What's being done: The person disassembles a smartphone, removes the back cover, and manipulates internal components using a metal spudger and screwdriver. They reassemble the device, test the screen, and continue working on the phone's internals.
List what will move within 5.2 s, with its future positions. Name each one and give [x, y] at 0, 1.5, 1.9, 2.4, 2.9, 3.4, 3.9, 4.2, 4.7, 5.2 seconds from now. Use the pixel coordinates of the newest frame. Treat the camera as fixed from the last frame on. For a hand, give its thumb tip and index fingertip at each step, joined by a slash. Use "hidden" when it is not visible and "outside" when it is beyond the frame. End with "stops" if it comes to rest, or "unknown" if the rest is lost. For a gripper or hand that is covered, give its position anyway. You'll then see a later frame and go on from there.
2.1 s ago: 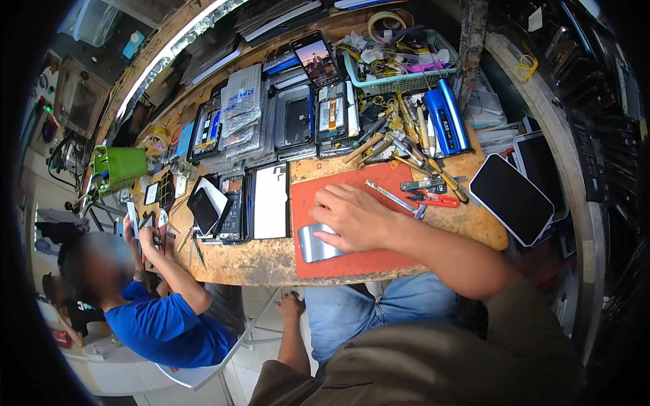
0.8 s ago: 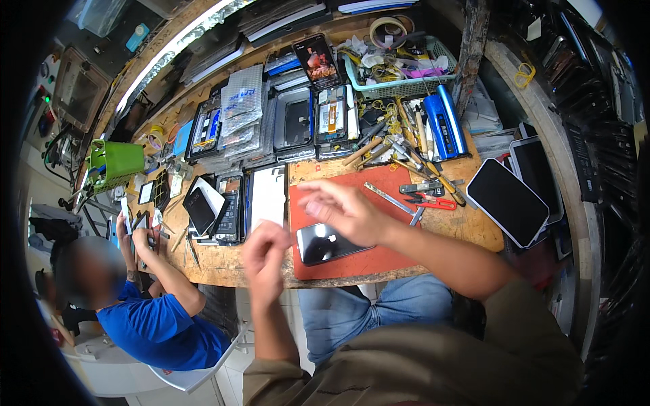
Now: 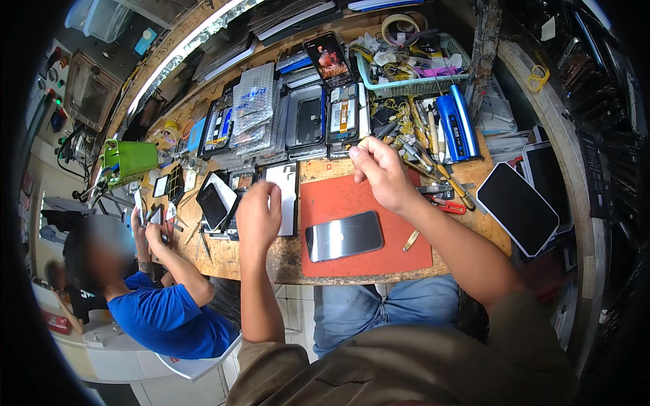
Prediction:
small metal cover plate: hidden [289, 193] [288, 194] [278, 197] [326, 182] [322, 179] [320, 184] [320, 185] [318, 190] [318, 194]
left hand: [276, 189]/[272, 187] [284, 194]/[282, 189] [282, 194]/[278, 191] [272, 196]/[270, 195] [319, 184]/[314, 186] [308, 178]/[309, 173] [313, 178]/[315, 185] [305, 177]/[309, 183] [303, 182]/[306, 187] [303, 188]/[307, 193]
right hand: [347, 153]/[356, 163] [355, 161]/[353, 161] [354, 163]/[352, 162] [346, 170]/[346, 169] [332, 187]/[343, 190] [332, 184]/[340, 187] [329, 191]/[335, 190] [332, 178]/[331, 183] [347, 152]/[336, 163] [343, 161]/[338, 162]

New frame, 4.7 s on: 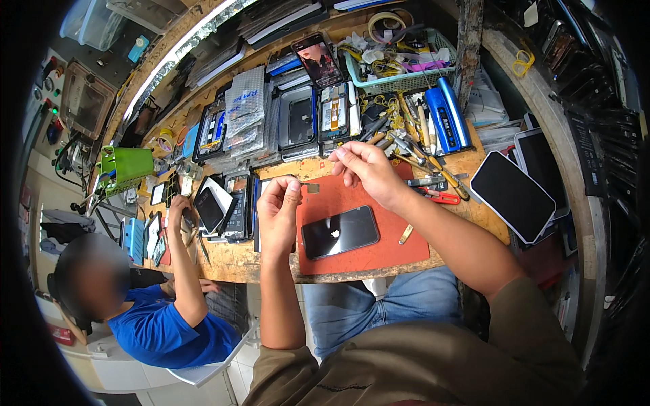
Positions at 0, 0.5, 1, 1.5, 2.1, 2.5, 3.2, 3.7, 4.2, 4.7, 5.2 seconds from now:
small metal cover plate: [312, 188] [312, 192] [310, 209] [321, 213] stops
left hand: [297, 181]/[300, 186] [297, 186]/[301, 191] [295, 205]/[299, 210] [306, 208]/[310, 211] [304, 207]/[309, 208] [303, 209]/[308, 210] [298, 210]/[304, 211] [300, 209]/[306, 210] [316, 211]/[318, 211] [319, 214]/[317, 221] [305, 212]/[313, 213]
right hand: [339, 149]/[329, 161] [335, 159]/[330, 159] [342, 163]/[339, 163] [335, 161]/[335, 165] [342, 167]/[341, 166] [344, 167]/[342, 165] [340, 171]/[346, 173] [329, 182]/[337, 185] [327, 214]/[334, 210] [326, 218]/[333, 213] [326, 208]/[330, 204]

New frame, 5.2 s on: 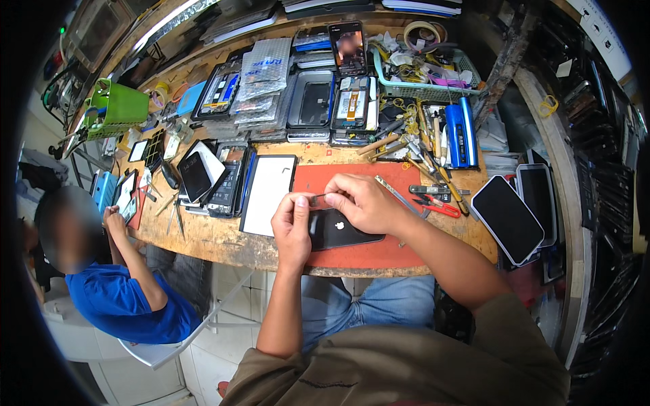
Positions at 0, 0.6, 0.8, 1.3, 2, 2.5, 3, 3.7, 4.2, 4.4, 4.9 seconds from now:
black smartphone: [344, 227] [344, 227] [344, 227] [346, 230] [346, 232] [342, 233] [335, 226] [329, 225] stops
small metal cover plate: [319, 201] [323, 199] [323, 198] [332, 177] [340, 155] [358, 141] [379, 138] [355, 212] [336, 219] [333, 221] [328, 224]
left hand: [304, 198]/[311, 200] [318, 201]/[318, 204] [319, 202]/[317, 205] [333, 258]/[321, 211] [318, 263]/[316, 213] [307, 233]/[301, 206] [295, 214]/[291, 197] [299, 215]/[293, 189] [298, 216]/[296, 193] [298, 216]/[297, 193] [303, 217]/[299, 196]
right hand: [328, 197]/[332, 195] [328, 197]/[334, 196] [327, 202]/[333, 198] [336, 181]/[340, 180] [343, 159]/[348, 165] [360, 139]/[358, 151] [379, 128]/[378, 139] [366, 222]/[360, 214] [348, 228]/[340, 222] [347, 232]/[339, 224] [341, 232]/[344, 231]

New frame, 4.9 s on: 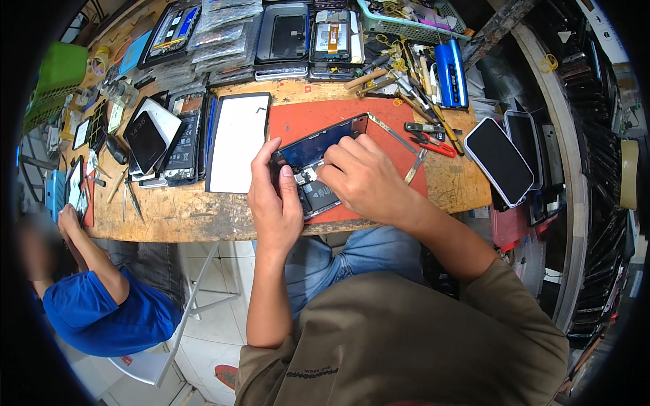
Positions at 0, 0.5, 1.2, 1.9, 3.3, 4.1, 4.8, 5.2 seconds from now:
black smartphone: [318, 175] [317, 174] [315, 173] [329, 172] [334, 169] [333, 177] [333, 177] [335, 170]
gold precision screwdriver: hidden hidden hidden hidden [283, 95] hidden hidden [290, 85]
left hand: [284, 168]/[276, 143] [286, 168]/[276, 144] [288, 168]/[276, 143] [283, 168]/[272, 142] [305, 171]/[294, 141] [311, 173]/[305, 150] [306, 169]/[304, 154] [301, 168]/[299, 157]
right hand: [331, 180]/[334, 178] [330, 181]/[332, 178] [325, 182]/[332, 181] [426, 118]/[426, 113] [280, 107]/[281, 99] [278, 105]/[275, 102] [274, 106]/[274, 101] [297, 93]/[289, 87]

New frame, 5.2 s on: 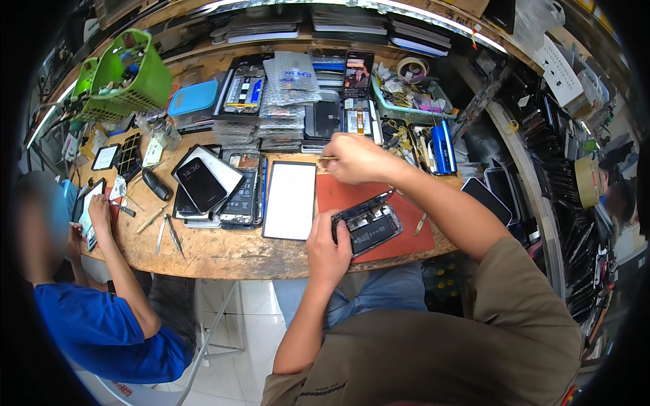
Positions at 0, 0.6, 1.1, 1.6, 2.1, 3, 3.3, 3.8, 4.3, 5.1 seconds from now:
black smartphone: [367, 223] [358, 226] [357, 226] [357, 227] [358, 225] [355, 228] [354, 225] [354, 224] [362, 223] [365, 222]
gold precision screwdriver: [330, 158] [402, 214] [405, 221] [405, 221] [397, 227] [374, 233] [369, 233] [370, 233] [392, 219] [308, 151]
left hand: [341, 223]/[339, 214] [326, 221]/[318, 206] [327, 218]/[321, 205] [326, 215]/[320, 204] [321, 210]/[319, 199] [321, 213]/[318, 207] [322, 209]/[319, 205] [324, 209]/[322, 202] [325, 212]/[323, 193] [344, 215]/[343, 209]
right hand: [336, 165]/[328, 160] [406, 217]/[399, 212] [409, 224]/[408, 221] [408, 222]/[405, 219] [405, 227]/[398, 218] [382, 228]/[386, 227] [377, 227]/[382, 226] [378, 228]/[373, 223] [394, 218]/[393, 211] [305, 145]/[300, 134]

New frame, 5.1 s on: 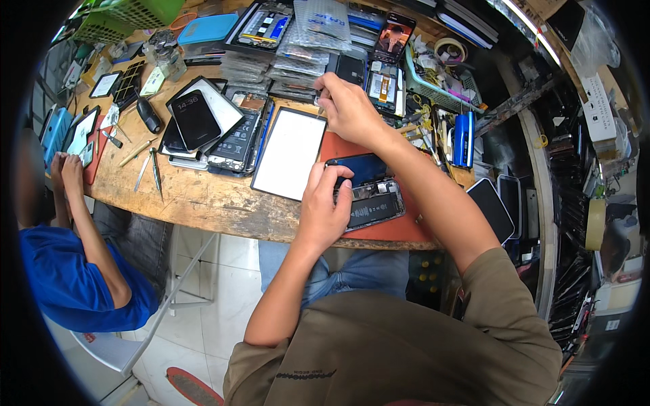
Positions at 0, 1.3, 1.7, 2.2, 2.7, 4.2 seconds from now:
gold precision screwdriver: [322, 104] [384, 168] [383, 169] [382, 170] [383, 171] [392, 179]
left hand: [347, 183]/[347, 176] [348, 187]/[343, 185] [348, 188]/[344, 184] [347, 189]/[343, 184] [349, 190]/[343, 181] [336, 200]/[339, 180]
right hand: [321, 97]/[318, 84] [378, 165]/[380, 153] [382, 165]/[383, 153] [378, 167]/[382, 154] [378, 167]/[380, 156] [390, 177]/[391, 168]

